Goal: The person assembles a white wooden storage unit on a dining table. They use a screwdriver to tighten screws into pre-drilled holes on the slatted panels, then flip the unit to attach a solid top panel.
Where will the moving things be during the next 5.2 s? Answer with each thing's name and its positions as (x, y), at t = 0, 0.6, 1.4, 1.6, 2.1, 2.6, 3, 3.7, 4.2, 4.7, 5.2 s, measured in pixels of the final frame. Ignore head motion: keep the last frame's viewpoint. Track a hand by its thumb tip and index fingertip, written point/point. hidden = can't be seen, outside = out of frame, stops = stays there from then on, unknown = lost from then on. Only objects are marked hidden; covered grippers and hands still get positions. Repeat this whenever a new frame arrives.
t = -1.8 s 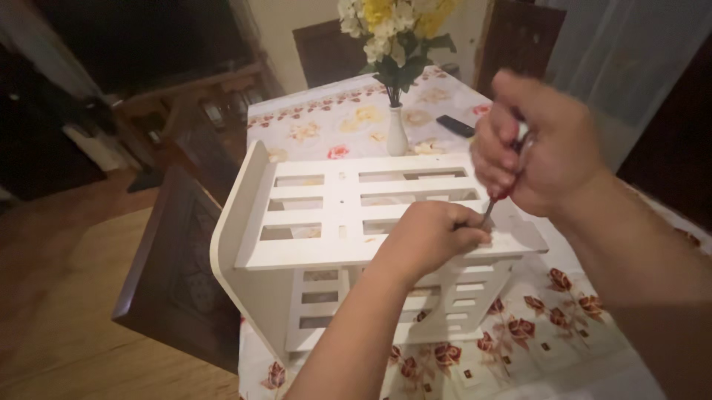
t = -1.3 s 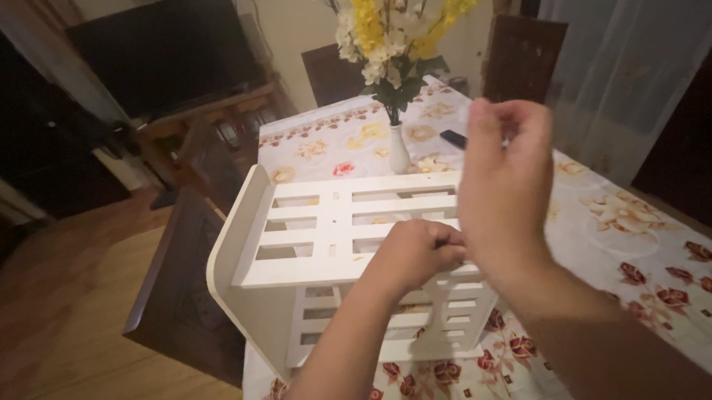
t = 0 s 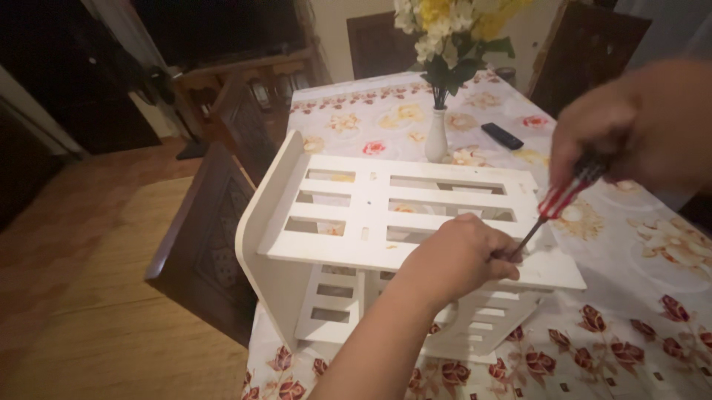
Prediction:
screwdriver with stars-and-stripes handle: (555, 203) (550, 207) (544, 206) (535, 209) (519, 230) (528, 188) (539, 188) (556, 187) (569, 190) (544, 200) (550, 194)
left hand: (513, 275)/(514, 258) (515, 273)/(513, 261) (516, 270)/(507, 258) (519, 271)/(508, 258) (513, 271)/(500, 253) (516, 271)/(503, 254) (521, 270)/(505, 254) (523, 261)/(516, 251) (521, 266)/(509, 257) stops
right hand: (590, 184)/(551, 171) (570, 195)/(546, 163) (597, 70)/(601, 152) (546, 105)/(589, 156) (545, 111)/(543, 148) (510, 101)/(507, 131) (572, 162)/(562, 156) (577, 170)/(565, 148) (576, 151)/(600, 131) (550, 190)/(497, 155) (583, 174)/(546, 150)

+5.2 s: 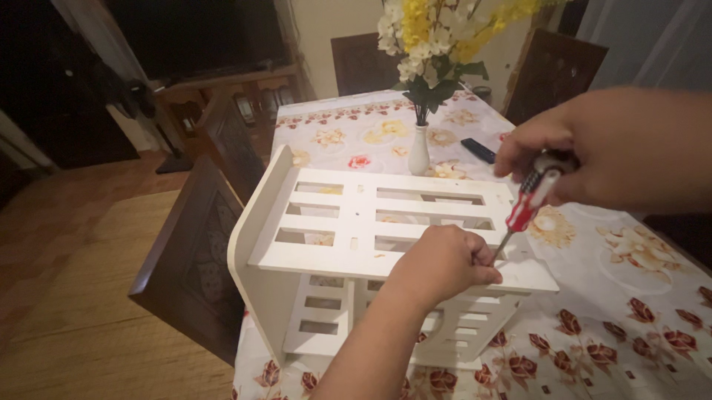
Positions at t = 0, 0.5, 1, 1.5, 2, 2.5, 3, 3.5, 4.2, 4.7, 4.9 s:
screwdriver with stars-and-stripes handle: (522, 212) (527, 208) (528, 215) (532, 215) (539, 207) (530, 217) (531, 211) (522, 210) (526, 206) stops
right hand: (550, 195)/(517, 172) (526, 190)/(558, 159) (580, 192)/(532, 193) (553, 204)/(538, 174) (534, 185)/(546, 152) (583, 188)/(539, 192) (550, 190)/(542, 160) (585, 173)/(509, 181) (540, 182)/(525, 154) (551, 179)/(509, 152) (527, 176)/(521, 144)

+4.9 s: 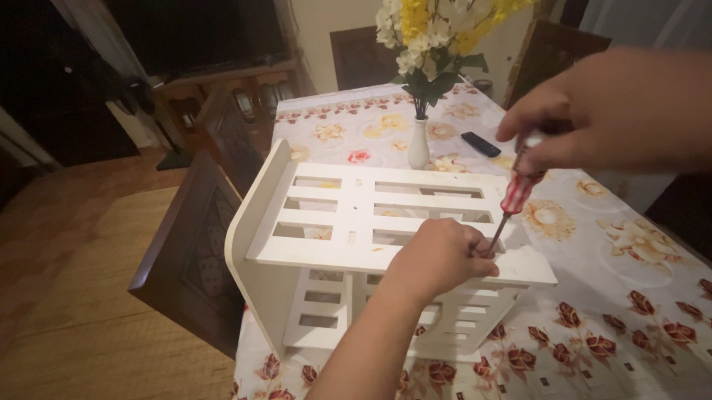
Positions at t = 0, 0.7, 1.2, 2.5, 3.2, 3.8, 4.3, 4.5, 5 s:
left hand: (494, 274)/(480, 265) (489, 273)/(489, 257) (488, 271)/(494, 253) stops
right hand: (519, 169)/(513, 136) (552, 161)/(524, 136) (514, 144)/(546, 100) (538, 160)/(585, 147) (534, 164)/(558, 152) (551, 176)/(523, 145) (511, 154)/(573, 167) (549, 182)/(509, 144) (518, 141)/(584, 165)

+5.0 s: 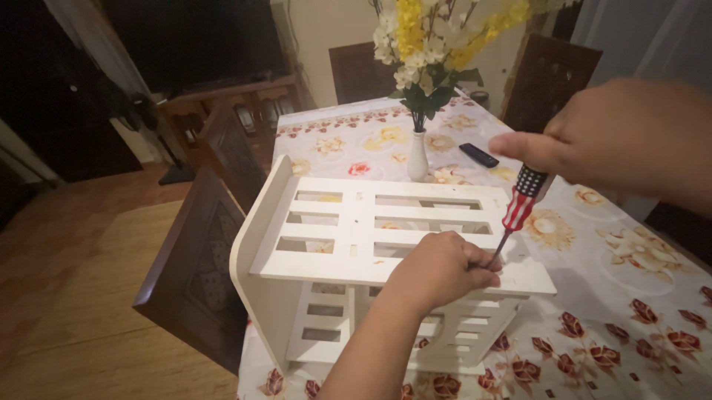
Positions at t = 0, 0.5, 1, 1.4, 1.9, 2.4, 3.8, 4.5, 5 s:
screwdriver with stars-and-stripes handle: (518, 209) (520, 216) (545, 233) (520, 216) (523, 218) (519, 218) (513, 213) stops
right hand: (512, 155)/(578, 178) (521, 164)/(590, 177) (541, 210)/(508, 146) (569, 201)/(528, 159) (549, 180)/(499, 158) (522, 189)/(576, 186) (517, 178)/(542, 166) (532, 177)/(526, 152) (498, 176)/(553, 185)

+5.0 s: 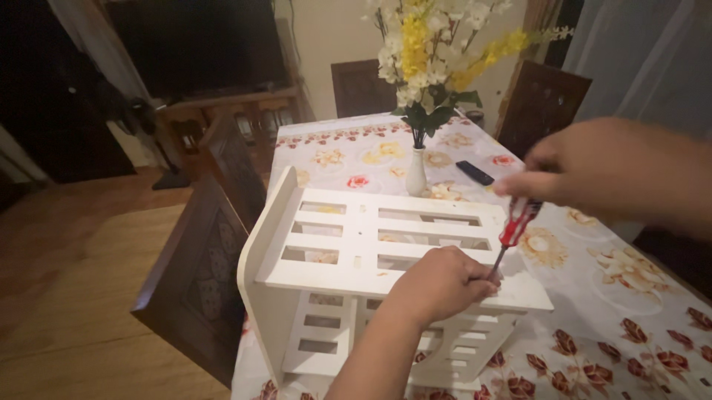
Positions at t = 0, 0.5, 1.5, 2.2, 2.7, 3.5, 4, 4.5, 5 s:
white slatted wooden storage unit: (375, 276) (375, 276) (376, 277) (384, 283) (385, 275) (385, 301) (388, 299) (391, 305) (394, 310)
screwdriver with stars-and-stripes handle: (514, 229) (512, 224) (526, 328) hidden hidden hidden hidden hidden hidden
left hand: (494, 292)/(496, 282) (492, 292)/(494, 282) (267, 323)/(242, 303) (258, 331)/(259, 326) (270, 324)/(261, 304) (263, 277)/(256, 278) (277, 264)/(273, 270) (283, 266)/(278, 272) (251, 335)/(270, 315)
right hand: (502, 192)/(555, 202) (510, 202)/(539, 183) (517, 343)/(519, 326) (491, 351)/(489, 341) (478, 332)/(477, 304) (482, 258)/(499, 262) (465, 252)/(482, 258) (464, 257)/(482, 259) (501, 296)/(494, 310)

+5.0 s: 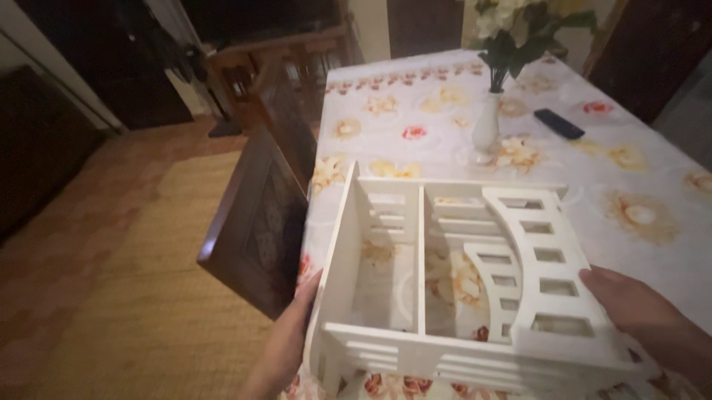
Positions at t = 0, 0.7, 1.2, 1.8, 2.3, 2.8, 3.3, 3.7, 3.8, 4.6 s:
white slatted wooden storage unit: (456, 278) (446, 281) (458, 248) (455, 231) (453, 235) (448, 232) (453, 234) (446, 238) stops
screwdriver with stars-and-stripes handle: hidden hidden hidden (590, 344) (590, 344) (590, 344) (637, 216) outside (523, 81) (407, 83)
left hand: (315, 292)/(331, 272) (334, 359)/(323, 328) (303, 232)/(303, 218) (313, 176)/(316, 178) (318, 164)/(316, 173) (313, 153)/(314, 175) (313, 168)/(307, 157) (352, 180)/(350, 139) (386, 177)/(388, 164) (408, 177)/(407, 173)
right hand: (588, 275)/(573, 289) (590, 326)/(591, 331) (593, 223)/(606, 242) (565, 174)/(565, 190) (567, 180)/(558, 190) (586, 315)/(593, 304) (606, 224)/(614, 200) (608, 90)/(626, 36) (529, 91)/(536, 38) (427, 93)/(422, 56)

